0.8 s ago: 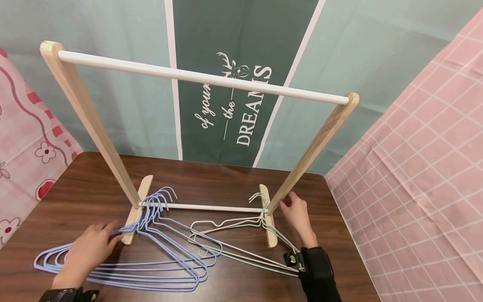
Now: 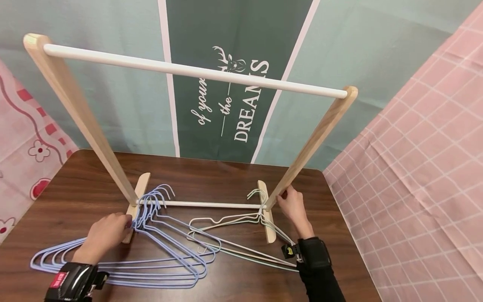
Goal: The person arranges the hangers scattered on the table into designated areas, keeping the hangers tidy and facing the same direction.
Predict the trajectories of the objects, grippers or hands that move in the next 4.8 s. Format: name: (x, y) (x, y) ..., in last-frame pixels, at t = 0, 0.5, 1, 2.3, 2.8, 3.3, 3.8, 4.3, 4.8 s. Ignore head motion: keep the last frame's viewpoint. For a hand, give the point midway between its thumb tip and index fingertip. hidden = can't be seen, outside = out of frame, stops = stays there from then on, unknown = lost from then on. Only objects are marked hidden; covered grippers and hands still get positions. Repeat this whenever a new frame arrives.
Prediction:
blue wire hanger: (130, 250) (128, 252) (125, 250) (125, 244) (123, 240) (124, 235) (127, 231) (129, 226) (130, 224)
left hand: (128, 233) (127, 233) (123, 230) (123, 230) (119, 227) (119, 225) (122, 220) (125, 214) (130, 213)

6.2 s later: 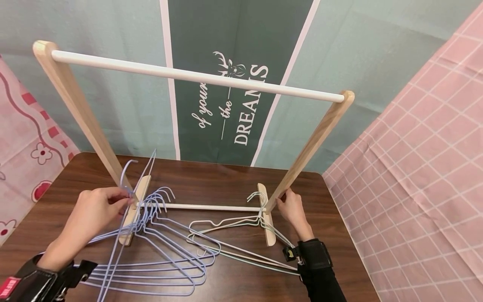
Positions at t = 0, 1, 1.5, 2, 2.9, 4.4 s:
blue wire hanger: (129, 214) (138, 197) (142, 180) (150, 169) (162, 155) (197, 158)
left hand: (132, 202) (140, 174) (144, 157) (152, 146) (174, 130) (209, 128)

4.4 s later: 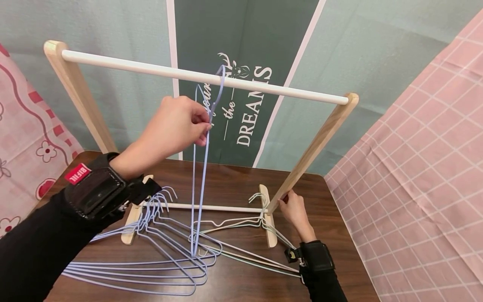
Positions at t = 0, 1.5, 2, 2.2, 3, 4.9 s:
blue wire hanger: (202, 158) (213, 163) stops
left hand: (213, 128) (223, 132) (218, 134) (214, 133) (192, 145) (140, 208)

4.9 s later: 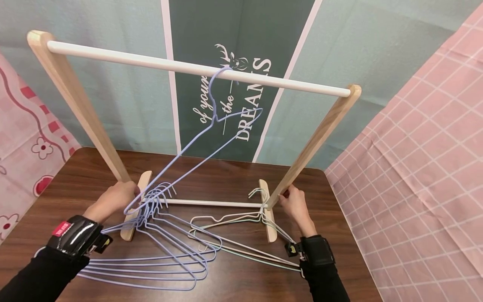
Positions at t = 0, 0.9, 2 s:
left hand: (138, 206) (128, 227) (128, 230)

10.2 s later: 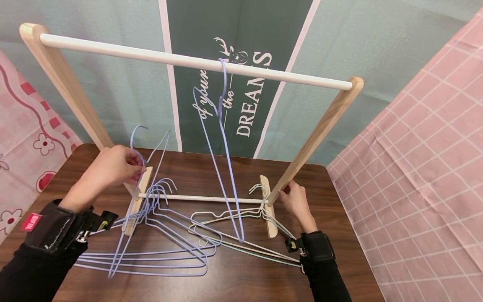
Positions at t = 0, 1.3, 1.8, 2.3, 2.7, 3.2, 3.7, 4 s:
blue wire hanger: (141, 195) (155, 169) (159, 163) (161, 159) (165, 156) (170, 151) (174, 147) (180, 144)
left hand: (145, 171) (157, 145) (163, 138) (165, 133) (170, 128) (176, 126) (182, 122) (188, 118)

